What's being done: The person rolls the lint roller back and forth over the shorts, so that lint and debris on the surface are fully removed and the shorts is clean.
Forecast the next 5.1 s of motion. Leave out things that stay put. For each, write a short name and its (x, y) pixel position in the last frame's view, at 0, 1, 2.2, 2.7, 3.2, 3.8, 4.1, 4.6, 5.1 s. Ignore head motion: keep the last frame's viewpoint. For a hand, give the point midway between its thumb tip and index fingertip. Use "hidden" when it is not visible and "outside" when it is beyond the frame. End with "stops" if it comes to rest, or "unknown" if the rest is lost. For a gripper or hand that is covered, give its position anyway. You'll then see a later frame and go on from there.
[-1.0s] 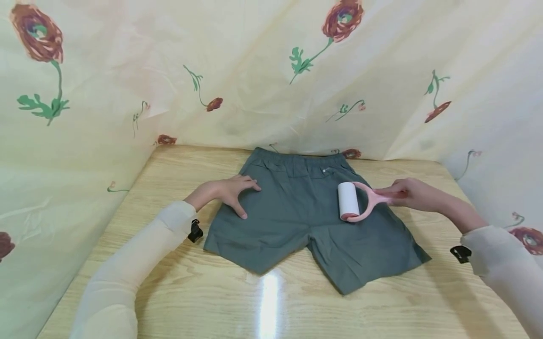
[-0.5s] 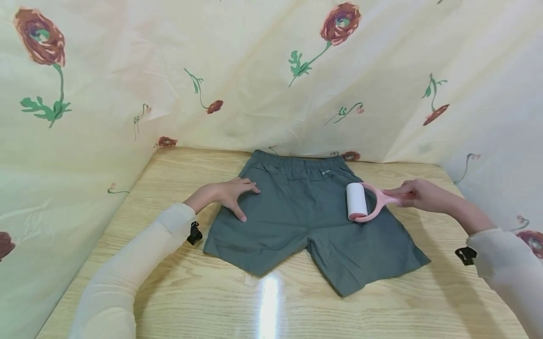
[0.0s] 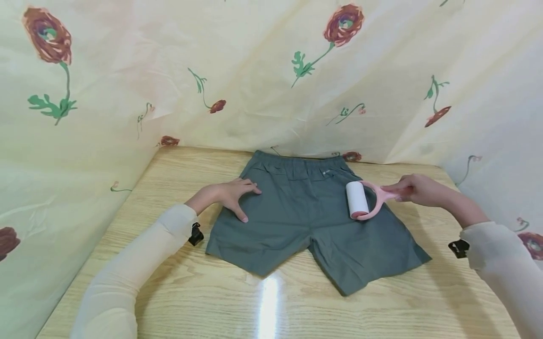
pink lint roller with white roll: (369, 199) (350, 199) (315, 196) (300, 194) (292, 192) (287, 191) (288, 191) (293, 193) (306, 197)
right hand: (398, 194) (378, 198) (340, 193) (324, 191) (315, 191) (311, 189) (312, 191) (318, 192) (331, 195)

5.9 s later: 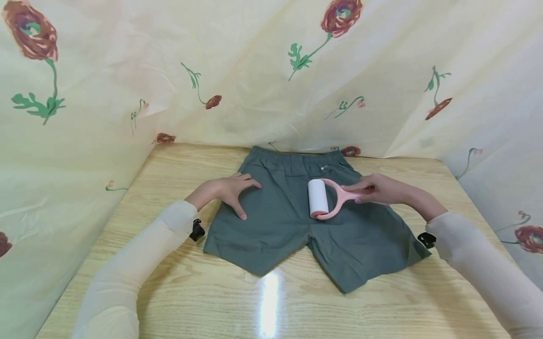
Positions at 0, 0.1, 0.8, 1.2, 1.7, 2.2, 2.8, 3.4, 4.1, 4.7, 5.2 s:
pink lint roller with white roll: (331, 197) (334, 198) (358, 200) (368, 200) (370, 199) (362, 196) (341, 188) (321, 180) (312, 177) (299, 176) (307, 179)
right hand: (359, 196) (363, 196) (388, 199) (399, 201) (403, 199) (393, 199) (369, 190) (348, 180) (335, 177) (323, 175) (332, 180)

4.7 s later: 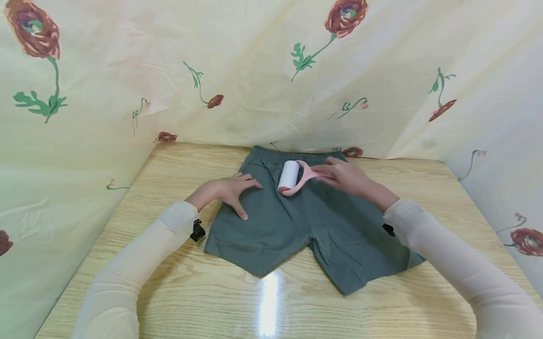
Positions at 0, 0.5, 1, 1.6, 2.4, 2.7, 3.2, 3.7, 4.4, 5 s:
pink lint roller with white roll: (301, 177) (309, 180) (324, 183) (345, 189) (368, 197) (374, 200) (374, 202) (355, 198) (315, 188) (287, 197)
right hand: (325, 176) (334, 181) (351, 185) (373, 191) (397, 199) (406, 200) (404, 200) (384, 197) (341, 186) (312, 192)

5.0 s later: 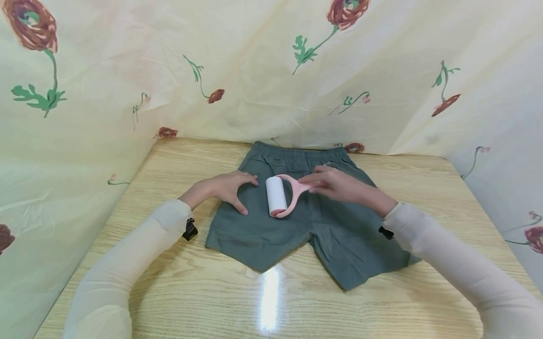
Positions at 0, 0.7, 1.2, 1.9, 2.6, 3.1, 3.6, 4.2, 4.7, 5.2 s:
pink lint roller with white roll: (288, 193) (286, 195) (302, 193) (331, 192) (360, 194) (373, 196) (362, 193) (339, 187) (322, 186) (306, 187)
right hand: (314, 188) (311, 190) (328, 189) (360, 190) (391, 194) (405, 195) (392, 191) (367, 186) (350, 183) (332, 183)

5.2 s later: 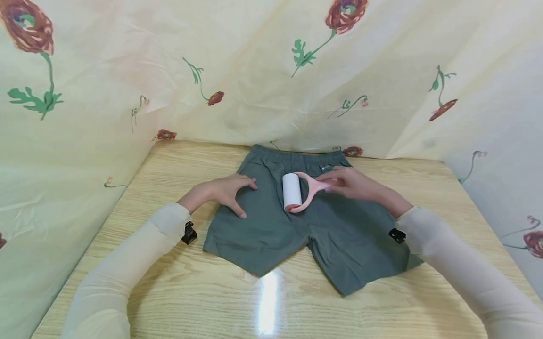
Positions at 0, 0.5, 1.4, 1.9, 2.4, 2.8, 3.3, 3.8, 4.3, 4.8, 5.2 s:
pink lint roller with white roll: (305, 189) (293, 190) (283, 195) (292, 195) (305, 192) (315, 190) (322, 191) (332, 190) (345, 192) (359, 193) (370, 196)
right hand: (330, 186) (317, 186) (309, 192) (319, 189) (331, 188) (342, 188) (350, 189) (360, 190) (373, 192) (389, 194) (402, 197)

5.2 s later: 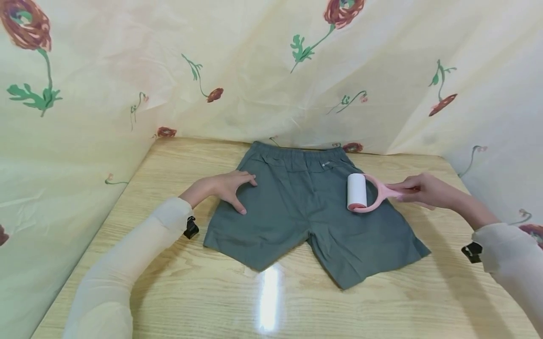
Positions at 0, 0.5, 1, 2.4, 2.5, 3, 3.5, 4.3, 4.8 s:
pink lint roller with white roll: (370, 192) (376, 194) (379, 194) (328, 180) (325, 179) (318, 173) (302, 173) (303, 174) (314, 177)
right hand: (402, 193) (410, 196) (413, 194) (354, 180) (351, 179) (344, 174) (326, 171) (327, 173) (339, 176)

